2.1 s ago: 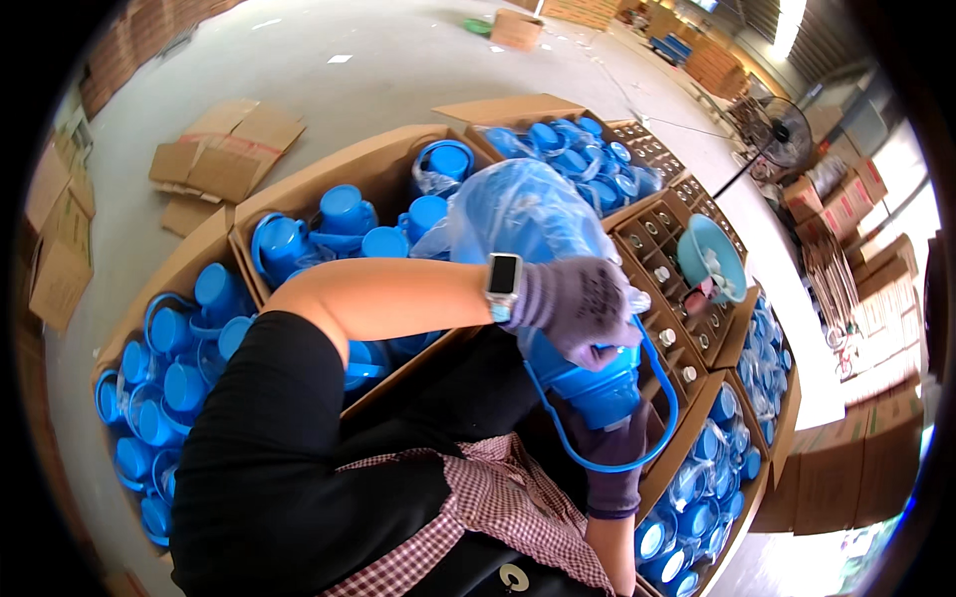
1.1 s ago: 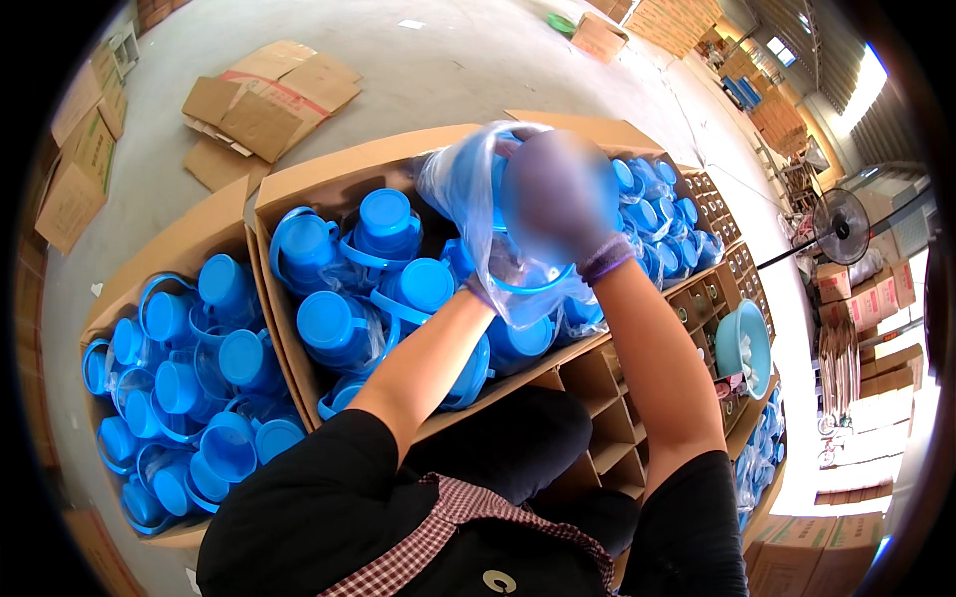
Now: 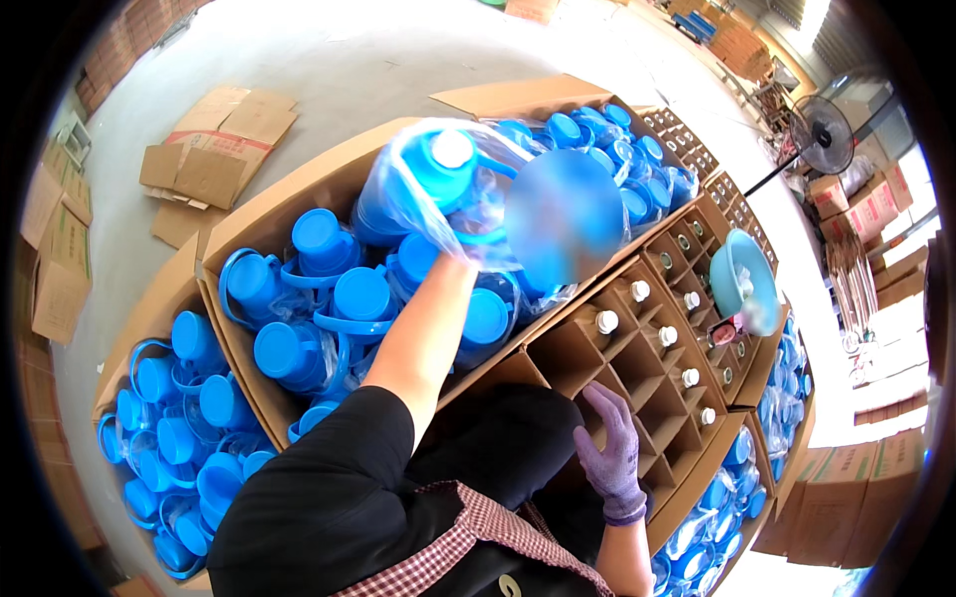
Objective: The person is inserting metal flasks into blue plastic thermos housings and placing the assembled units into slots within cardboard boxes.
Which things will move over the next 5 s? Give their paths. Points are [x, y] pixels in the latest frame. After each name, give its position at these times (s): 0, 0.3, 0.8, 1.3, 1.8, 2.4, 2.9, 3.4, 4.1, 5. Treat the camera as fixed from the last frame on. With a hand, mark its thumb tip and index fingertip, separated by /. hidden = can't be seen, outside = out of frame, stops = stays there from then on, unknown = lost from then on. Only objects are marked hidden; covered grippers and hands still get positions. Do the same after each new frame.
blue thermos in clear plastic bag: [424, 182] [355, 188] [382, 185] [379, 200] [388, 216] stops
blue thermos body with handle and plastic bag: [442, 183] [442, 183] [442, 183] [442, 183] [442, 183] [442, 183] [442, 183] [442, 182] [537, 101] [592, 494]
blue thermos cup cap: [446, 169] [446, 169] [446, 169] [446, 169] [458, 168] [432, 148] [385, 207] [378, 195] stops
blue thermos shoulder with spout: hidden hidden hidden hidden hidden [447, 177] [447, 177] [443, 173] [551, 46] [667, 456]
left hand: [460, 177]/[478, 170] [390, 180]/[403, 171] [398, 176]/[361, 159] [412, 203]/[402, 185] [466, 163]/[454, 142] [445, 126]/[414, 111] [427, 156]/[404, 120] [443, 223]/[435, 194] [563, 21]/[584, 9] [536, 583]/[561, 576]
right hand: [583, 434]/[589, 393] [559, 428]/[565, 388] [529, 421]/[533, 387] [528, 414]/[530, 389] [529, 415]/[530, 392] [531, 415]/[531, 393] [528, 414]/[529, 392] [532, 416]/[534, 393] [558, 431]/[560, 411] [504, 586]/[537, 562]

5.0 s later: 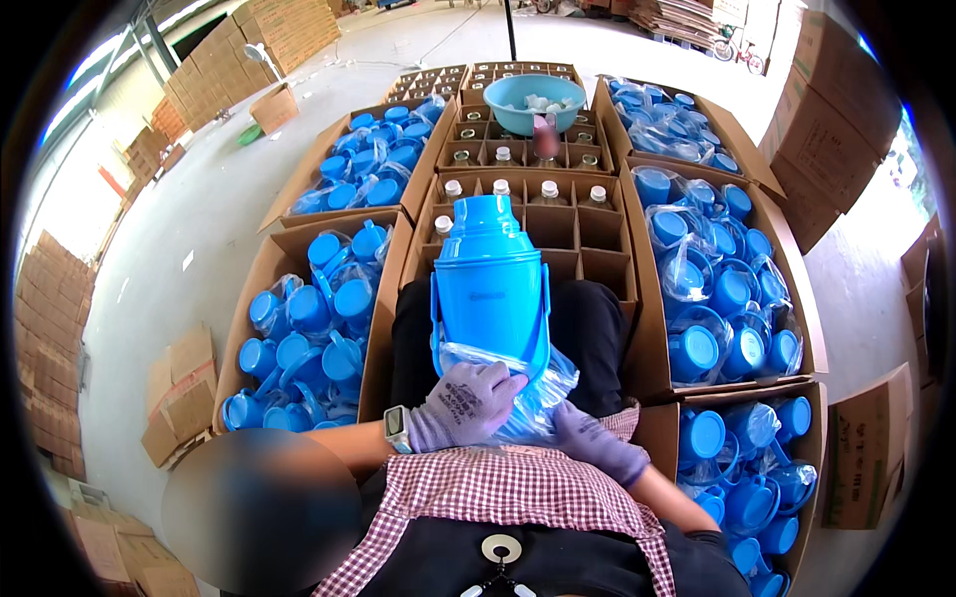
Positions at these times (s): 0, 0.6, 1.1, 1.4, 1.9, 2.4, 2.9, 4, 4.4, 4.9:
blue thermos body with handle and plastic bag: [490, 310] [474, 274] [476, 269] [478, 269] [479, 280] [484, 280] [469, 249] [466, 231] stops
blue thermos shoulder with spout: [485, 231] [479, 213] [477, 221] [478, 218] [476, 222] [481, 227] [473, 218] [347, 192] [372, 230] [463, 181]
silver flask liner with white stopper: [442, 234] [442, 234] [442, 234] [442, 234] [442, 234] [442, 234] [442, 234] [452, 113] [475, 177] [475, 227]
left hand: [512, 405]/[519, 380] [422, 222]/[438, 214] [432, 233]/[453, 234] [423, 237]/[449, 232] [420, 239]/[442, 237] [417, 230]/[424, 221] [455, 197]/[481, 214] [355, 165]/[379, 150] [369, 209]/[395, 190] [427, 155]/[463, 164]
right hand: [536, 445]/[543, 404] [462, 280]/[455, 233] [508, 257]/[503, 221] [511, 242]/[509, 221] [521, 240]/[518, 217] [536, 234]/[534, 214] [504, 216]/[494, 194] [442, 16]/[451, 3] [459, 69]/[460, 75] [468, 195]/[479, 194]

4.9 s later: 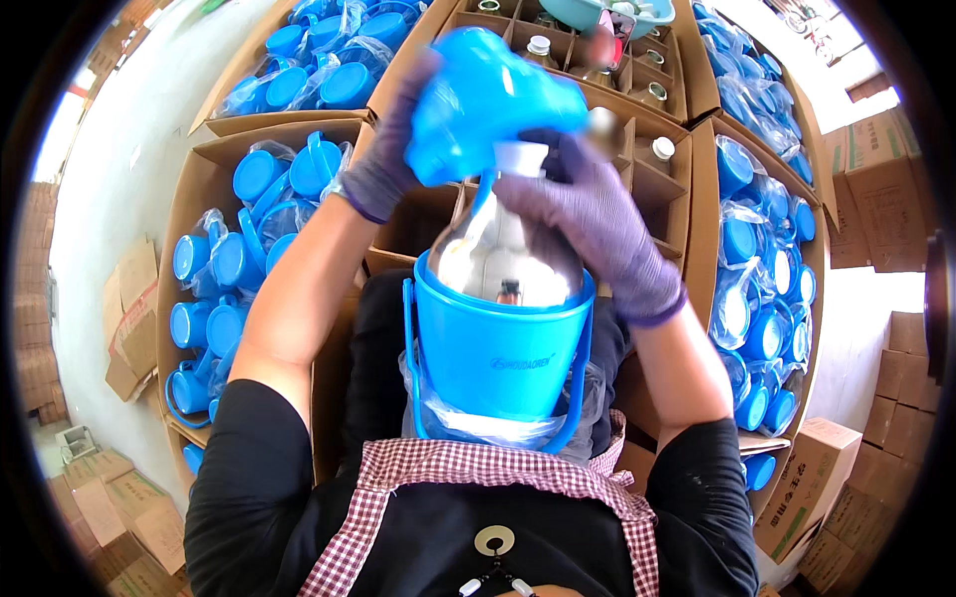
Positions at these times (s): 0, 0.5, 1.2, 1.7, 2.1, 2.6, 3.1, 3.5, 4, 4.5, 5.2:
blue thermos body with handle and plastic bag: [499, 355] [511, 357] [510, 356] [500, 357] [509, 365] [494, 363] [515, 363] [504, 369] outside outside outside
blue thermos shoulder with spout: [485, 104] [515, 223] [511, 230] [503, 229] [512, 237] [507, 235] [519, 232] [509, 235] [567, 502] outside [603, 591]
left hand: [421, 53]/[490, 67] [488, 162]/[539, 178] [515, 224]/[493, 179] [428, 213]/[457, 213] [450, 299]/[452, 279] [406, 248]/[437, 238] [526, 351]/[520, 298] [492, 212]/[513, 236] [458, 288]/[522, 293] [413, 547]/[486, 461] [449, 579]/[490, 480]
right hand: [502, 178]/[517, 151] [543, 151]/[529, 136] [567, 233]/[532, 133] [539, 327]/[539, 286] [582, 258]/[579, 273] [521, 376]/[516, 317] [590, 243]/[573, 249] [509, 293]/[492, 188] outside outside outside

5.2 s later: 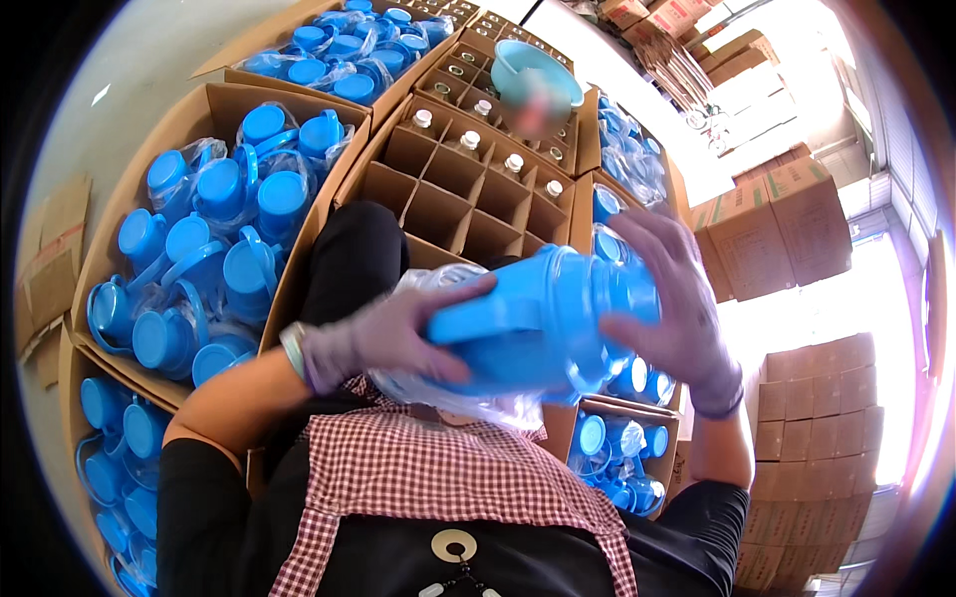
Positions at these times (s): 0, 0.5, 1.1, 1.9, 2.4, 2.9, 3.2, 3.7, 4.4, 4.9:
blue thermos body with handle and plastic bag: [485, 336] [464, 347] [482, 339] [497, 381] [462, 217] [439, 208] [439, 223] [470, 233] [492, 250] [437, 260]
blue thermos shoulder with spout: [597, 316] [584, 354] [597, 327] [527, 356] [310, 9] [269, 41] [301, 55] [337, 56] [363, 80] [402, 133]
left hand: [464, 385]/[494, 281] [437, 349]/[500, 286] [462, 357]/[464, 244] [400, 384]/[405, 303] [225, 153]/[279, 118] [222, 185]/[284, 140] [246, 178]/[294, 144] [282, 171]/[340, 142] [359, 208]/[376, 172] [284, 242]/[330, 177]
right hand: [605, 301]/[608, 236] [598, 389]/[595, 337] [646, 323]/[639, 275] [596, 463]/[754, 254] [560, 310]/[574, 302] [520, 292]/[521, 261] [512, 312]/[531, 282] [516, 322]/[524, 285] [514, 311]/[510, 281] [522, 299]/[512, 277]

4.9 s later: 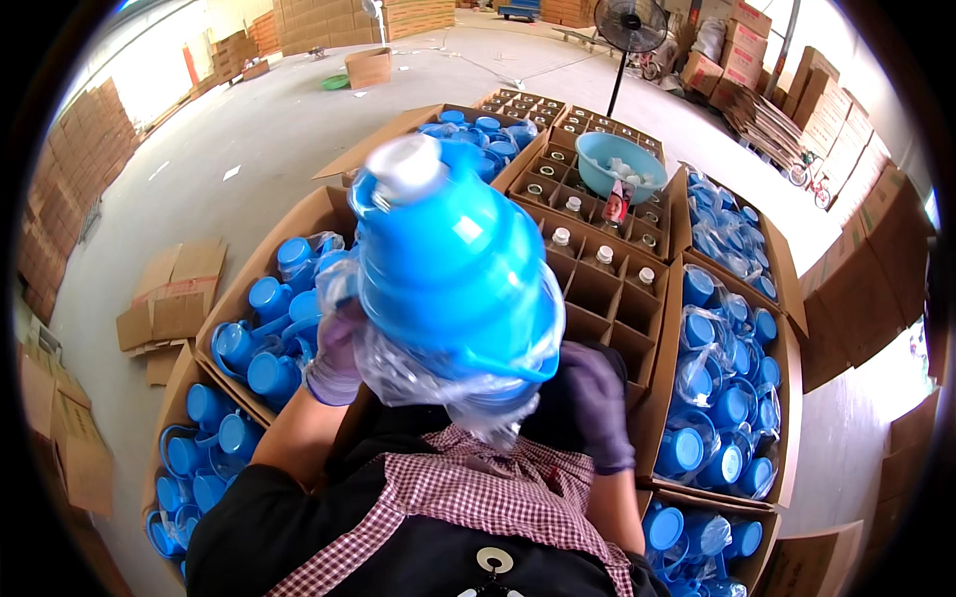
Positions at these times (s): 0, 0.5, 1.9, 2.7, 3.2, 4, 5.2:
blue thermos body with handle and plastic bag: [466, 328] [365, 284] [340, 230] [351, 221] stops
blue thermos shoulder with spout: [438, 231] [486, 288] [338, 223] [347, 218] hidden hidden hidden
blue thermos cup cap: [378, 226] [378, 226] [378, 226] [336, 183] [340, 209] stops
blue thermos housing in clear plastic bag: [383, 240] [383, 240] [383, 240] [383, 240] [383, 240] [375, 242] [357, 240]
left hand: [348, 305]/[384, 265] [425, 318]/[434, 273] [367, 237]/[358, 244] [348, 185]/[324, 168] [357, 231]/[349, 231] [393, 260]/[388, 255] [372, 254]/[367, 257]
right hand: [572, 373]/[563, 352] [495, 352]/[557, 264] [387, 242]/[368, 208] [518, 291]/[527, 266] [512, 288]/[519, 270] [511, 286]/[512, 270] [487, 308]/[475, 292]

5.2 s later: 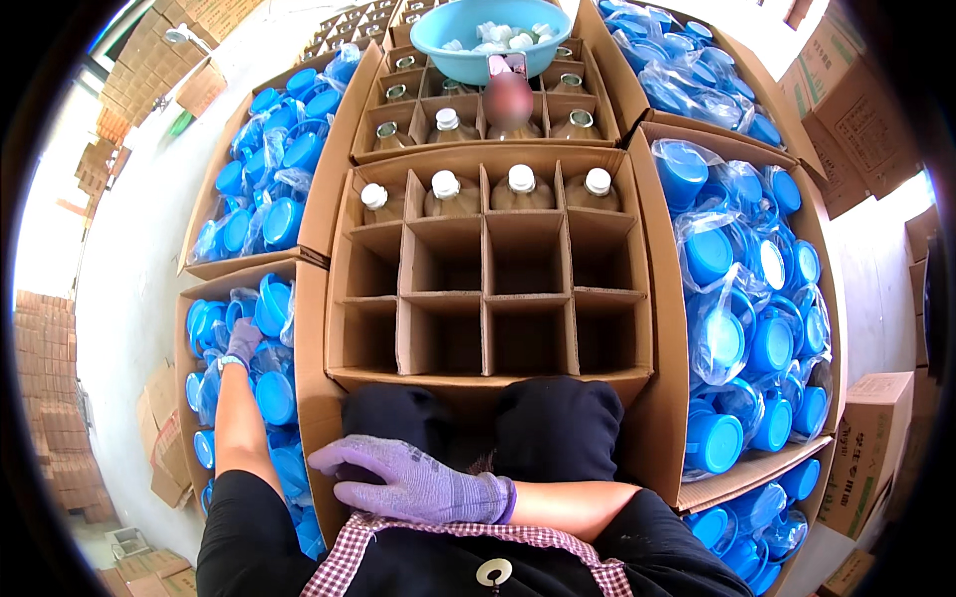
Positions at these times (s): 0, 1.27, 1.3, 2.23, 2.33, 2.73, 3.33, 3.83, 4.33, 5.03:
blue thermos housing in clear plastic bag: [242, 316] [249, 323] [249, 322] [129, 281] [145, 319] [403, 569] [406, 499] [397, 483] [396, 399] [410, 402]
left hand: [263, 321]/[262, 323] [266, 319]/[258, 303] [262, 316]/[254, 301] unknown
right hand: [344, 493]/[323, 464] [355, 475]/[331, 446] [355, 473]/[332, 445] [369, 446]/[355, 397] [358, 487]/[356, 399] [467, 524]/[433, 433] [532, 579]/[528, 549] [407, 500]/[377, 450] [477, 413]/[467, 336] [481, 376]/[485, 326]

